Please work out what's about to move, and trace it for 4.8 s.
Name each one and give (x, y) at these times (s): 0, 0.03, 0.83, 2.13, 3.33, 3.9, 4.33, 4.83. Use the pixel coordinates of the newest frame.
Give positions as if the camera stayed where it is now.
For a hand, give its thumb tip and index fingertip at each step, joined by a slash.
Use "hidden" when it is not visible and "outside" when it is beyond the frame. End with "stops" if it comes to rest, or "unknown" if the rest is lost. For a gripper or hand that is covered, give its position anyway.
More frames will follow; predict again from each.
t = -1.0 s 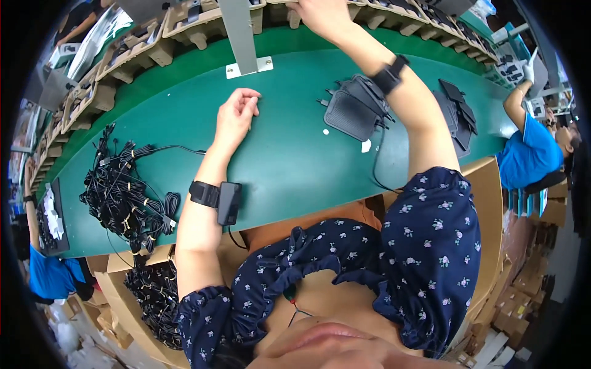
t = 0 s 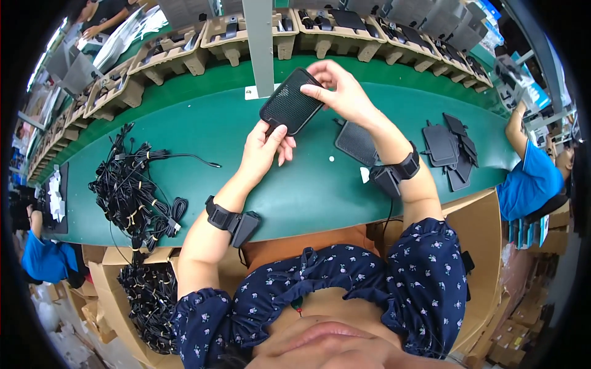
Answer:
bundled black cable: (148, 156) (148, 156) (148, 156) (152, 160) (284, 120) hidden hidden hidden
left hand: (286, 129)/(289, 124) (285, 128)/(287, 121) (291, 138)/(294, 129) (301, 138)/(303, 143) (284, 125)/(288, 112) (295, 140)/(301, 126) (299, 139)/(307, 129) (292, 138)/(301, 129)
right hand: (304, 92)/(307, 80) (304, 92)/(307, 84) (266, 3)/outside (161, 157)/(168, 146) (298, 125)/(293, 107) (296, 13)/(302, 11) (260, 15)/(272, 7) (269, 23)/(273, 17)

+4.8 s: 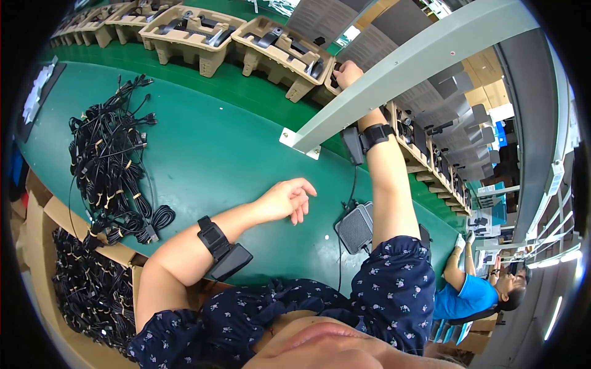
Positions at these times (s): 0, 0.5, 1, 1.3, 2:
black rectangular textured pad: (355, 229) (355, 229) (357, 230) (334, 237) (324, 181)
left hand: (300, 199)/(312, 196) (301, 195)/(307, 194) (297, 192)/(303, 192) (299, 194)/(303, 191) (307, 188)/(307, 189)
right hand: (332, 71)/(339, 67) (342, 80)/(345, 74) (344, 228)/(362, 201) (319, 233)/(337, 203) (338, 183)/(338, 168)

